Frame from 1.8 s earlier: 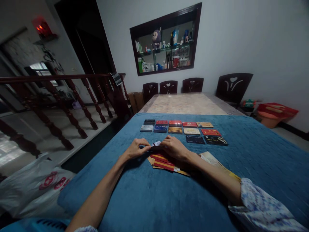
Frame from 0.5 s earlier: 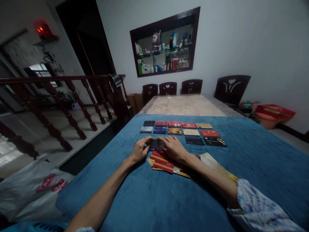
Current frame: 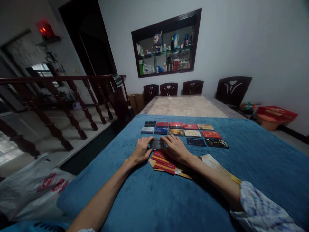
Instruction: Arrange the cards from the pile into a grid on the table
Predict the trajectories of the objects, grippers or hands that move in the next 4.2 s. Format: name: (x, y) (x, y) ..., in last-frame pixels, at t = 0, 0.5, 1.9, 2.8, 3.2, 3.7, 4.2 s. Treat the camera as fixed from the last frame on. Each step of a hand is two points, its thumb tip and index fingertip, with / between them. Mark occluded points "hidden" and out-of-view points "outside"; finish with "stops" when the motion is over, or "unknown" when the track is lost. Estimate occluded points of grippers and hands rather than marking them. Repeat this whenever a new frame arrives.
silver-gray card: (158, 144) (155, 143) (147, 127) stops
left hand: (151, 149)/(154, 139) (149, 148)/(153, 138) (141, 133)/(145, 129) (142, 132)/(144, 131) (142, 132)/(146, 129) (141, 132)/(146, 127) (145, 134)/(149, 132)
right hand: (165, 148)/(160, 139) (162, 147)/(159, 139) (152, 133)/(152, 128) (152, 132)/(152, 129) (152, 132)/(152, 129) (154, 131)/(152, 127) (158, 130)/(158, 132)

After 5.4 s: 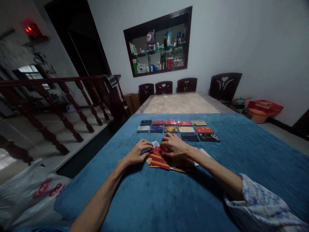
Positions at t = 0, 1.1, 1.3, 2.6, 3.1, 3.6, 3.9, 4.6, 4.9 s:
red card with gold stripe: (157, 155) (156, 153) (156, 152) (155, 146) (155, 144) (155, 144) (155, 143) (156, 140) (157, 135)
left hand: (149, 153)/(155, 151) (150, 156)/(156, 153) (151, 154)/(155, 153) (147, 148)/(152, 143) (149, 147)/(152, 141) (149, 150)/(152, 138) (150, 150)/(153, 138) (149, 145)/(155, 136) (150, 141)/(155, 133)
right hand: (162, 154)/(162, 151) (161, 160)/(162, 155) (162, 157)/(162, 154) (164, 146)/(158, 142) (163, 146)/(157, 140) (162, 147)/(158, 138) (163, 148)/(159, 138) (162, 144)/(162, 137) (162, 141)/(163, 136)

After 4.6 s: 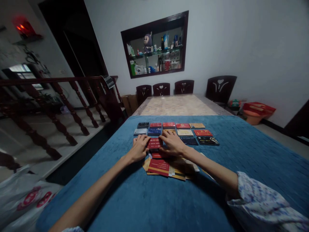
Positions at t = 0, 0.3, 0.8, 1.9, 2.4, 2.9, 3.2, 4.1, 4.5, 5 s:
red card with gold stripe: (154, 144) (154, 139) (154, 130) (155, 123) stops
left hand: (147, 149)/(152, 139) (147, 145)/(153, 137) (146, 135)/(152, 129) (150, 127)/(152, 125) (150, 128)/(153, 127) (151, 128)/(154, 126) (151, 126)/(154, 123) (151, 137)/(155, 137) (149, 145)/(154, 145) (152, 155)/(155, 155)
right hand: (160, 148)/(160, 141) (160, 144)/(161, 139) (159, 135)/(160, 131) (160, 127)/(160, 124) (160, 128)/(160, 126) (160, 128)/(161, 126) (160, 127)/(158, 122) (162, 132)/(161, 134) (162, 142)/(161, 144) (163, 155)/(162, 155)

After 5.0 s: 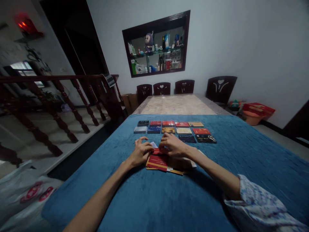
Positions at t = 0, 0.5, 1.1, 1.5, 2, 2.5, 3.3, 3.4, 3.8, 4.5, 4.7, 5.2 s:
red card with gold stripe: (157, 162) (157, 162) (155, 162) (155, 163) (152, 161) (150, 159) (150, 151) (150, 150) (151, 149) (151, 146) stops
left hand: (151, 151)/(155, 152) (151, 167)/(154, 159) (152, 170)/(154, 159) (148, 169)/(150, 160) (143, 165)/(146, 158) (143, 163)/(147, 157) (142, 152)/(145, 153) (142, 151)/(145, 153) (143, 150)/(146, 150) (144, 151)/(149, 143) (144, 150)/(149, 141) (146, 151)/(149, 139)
right hand: (162, 151)/(161, 152) (161, 163)/(160, 159) (159, 162)/(158, 155) (159, 162)/(158, 155) (158, 164)/(155, 157) (157, 164)/(156, 160) (157, 149)/(156, 151) (158, 149)/(154, 149) (160, 148)/(153, 143) (160, 150)/(154, 141) (160, 149)/(154, 140) (158, 149)/(155, 138)

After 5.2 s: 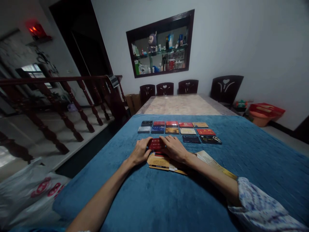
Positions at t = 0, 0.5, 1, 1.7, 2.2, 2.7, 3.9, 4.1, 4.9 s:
red card with gold stripe: (155, 144) (158, 142) (158, 137) (159, 125) stops
left hand: (150, 150)/(153, 139) (151, 147)/(155, 138) (152, 142)/(157, 134) (153, 128)/(157, 123) (154, 125)/(157, 121) (154, 125)/(157, 124) (153, 125)/(158, 123) (153, 129)/(158, 128) (151, 150)/(160, 145)
right hand: (162, 149)/(159, 138) (164, 148)/(162, 138) (164, 143)/(163, 135) (164, 128)/(164, 124) (164, 124)/(164, 121) (163, 125)/(164, 123) (164, 124)/(161, 120) (163, 125)/(159, 121) (159, 141)/(155, 139)

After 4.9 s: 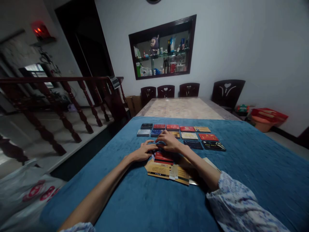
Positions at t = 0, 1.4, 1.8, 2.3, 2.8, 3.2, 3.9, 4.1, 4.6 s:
left hand: (150, 155)/(160, 150) (142, 156)/(145, 150) (142, 156)/(146, 151) (141, 153)/(144, 152) (138, 145)/(141, 146) (138, 145)/(142, 145) (139, 150)/(143, 144) (140, 150)/(144, 144) (140, 152)/(143, 144)
right hand: (159, 145)/(155, 143) (157, 153)/(156, 148) (154, 155)/(153, 151) (152, 153)/(151, 151) (153, 144)/(151, 145) (154, 146)/(149, 143) (155, 149)/(149, 142) (154, 149)/(149, 142) (152, 152)/(150, 142)

